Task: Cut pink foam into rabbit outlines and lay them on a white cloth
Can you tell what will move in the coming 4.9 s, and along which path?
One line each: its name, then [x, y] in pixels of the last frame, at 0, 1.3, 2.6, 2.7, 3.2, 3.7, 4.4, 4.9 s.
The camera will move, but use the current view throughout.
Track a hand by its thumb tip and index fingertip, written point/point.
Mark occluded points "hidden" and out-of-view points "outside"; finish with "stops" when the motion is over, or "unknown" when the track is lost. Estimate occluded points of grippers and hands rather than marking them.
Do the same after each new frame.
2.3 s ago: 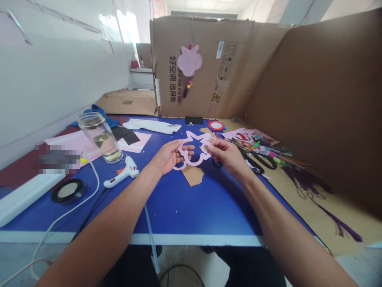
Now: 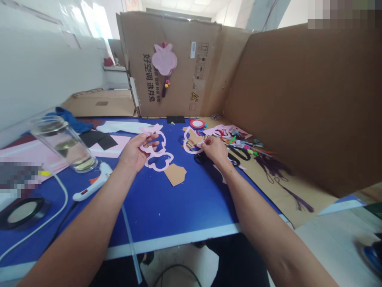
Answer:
pink foam gourd-shaped outline: [193, 140] [193, 130] [189, 138] stops
right hand: [203, 145]/[204, 145] [202, 134]/[201, 136] [196, 139]/[196, 141] stops

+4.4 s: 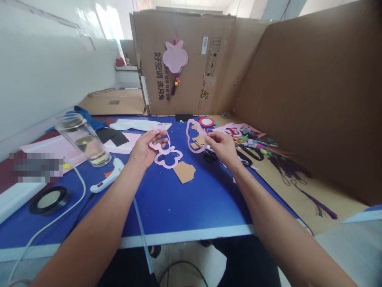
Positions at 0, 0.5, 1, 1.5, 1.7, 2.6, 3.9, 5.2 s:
pink foam rabbit outline: [159, 139] [162, 138] [160, 139] [167, 141] [173, 144] [203, 140] stops
pink foam gourd-shaped outline: [196, 136] [199, 137] [202, 140] [200, 144] stops
left hand: [158, 132]/[159, 132] [159, 132]/[160, 133] [161, 133]/[158, 135] [163, 134]/[162, 136] [168, 137]/[168, 138] [163, 149]/[166, 147] [163, 157]/[166, 144] [161, 146]/[162, 148]
right hand: [205, 137]/[204, 140] [207, 138]/[207, 140] [209, 138]/[209, 141] [207, 141]/[208, 134] [196, 142]/[195, 135] [206, 136]/[208, 140] [209, 134]/[211, 138] [208, 136]/[211, 140]

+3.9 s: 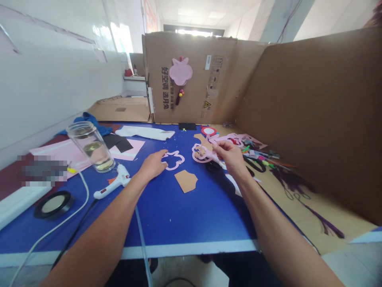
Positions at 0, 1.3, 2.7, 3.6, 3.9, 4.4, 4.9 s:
pink foam rabbit outline: [207, 151] [208, 149] [203, 150] [201, 150] [188, 156] stops
left hand: [166, 164]/[169, 152] [165, 154]/[165, 155] [165, 151]/[164, 154] [174, 149]/[174, 149] [177, 146]/[183, 150] [179, 153]/[179, 149] [179, 153]/[179, 149]
right hand: [212, 144]/[213, 148] [211, 146]/[214, 149] [207, 147]/[210, 150] [205, 147]/[207, 149] [199, 153]/[202, 154] [194, 156]/[198, 158] [194, 156]/[197, 159]

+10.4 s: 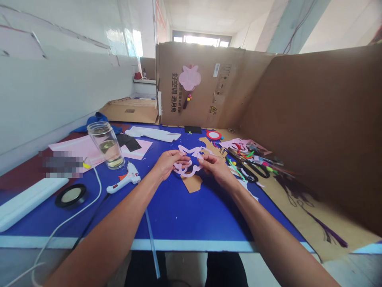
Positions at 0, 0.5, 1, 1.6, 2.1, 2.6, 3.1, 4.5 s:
pink foam rabbit outline: [188, 161] [189, 160] [184, 161] [186, 159] [195, 154] [214, 151] [205, 164] [201, 166]
pink foam rabbit outline: [181, 169] [181, 169] [181, 169] [181, 169] [181, 169] [183, 164] [181, 160] [181, 160]
left hand: [186, 154]/[186, 156] [185, 152]/[185, 155] [185, 153]/[186, 155] [187, 152]/[189, 156] [182, 150]/[182, 149] [179, 163]/[182, 158] [181, 164]/[183, 158] [185, 162]/[190, 161]
right hand: [198, 160]/[200, 163] [203, 155]/[202, 160] [204, 178]/[200, 176] [196, 157]/[196, 149] [202, 152]/[204, 155] [220, 145]/[221, 147] [218, 153]/[217, 155] [223, 153]/[220, 152]

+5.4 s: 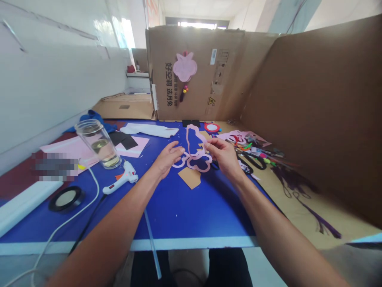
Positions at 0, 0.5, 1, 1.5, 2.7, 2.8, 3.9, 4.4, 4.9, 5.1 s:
pink foam rabbit outline: [199, 161] [199, 161] [199, 161] [199, 161] [198, 161] [199, 161] [205, 144] [207, 143] [206, 142] [205, 146]
pink foam gourd-shaped outline: [195, 142] [187, 148] [183, 149] [183, 151] [172, 149] [172, 149] [170, 147] [171, 149] [195, 171] [195, 171]
left hand: [184, 149]/[180, 142] [179, 147]/[181, 142] [176, 143]/[178, 138] [176, 141]/[179, 138] [163, 135]/[166, 134] [163, 135]/[166, 134] [160, 134]/[163, 132] [164, 136]/[166, 135] [182, 150]/[178, 141] [184, 149]/[181, 142]
right hand: [205, 144]/[205, 145] [198, 150]/[200, 150] [196, 154]/[198, 155] [195, 155]/[197, 156] [213, 157]/[212, 158] [213, 157]/[212, 158] [218, 142]/[217, 144] [219, 140]/[218, 143] [216, 138]/[217, 142] [210, 141]/[212, 144]

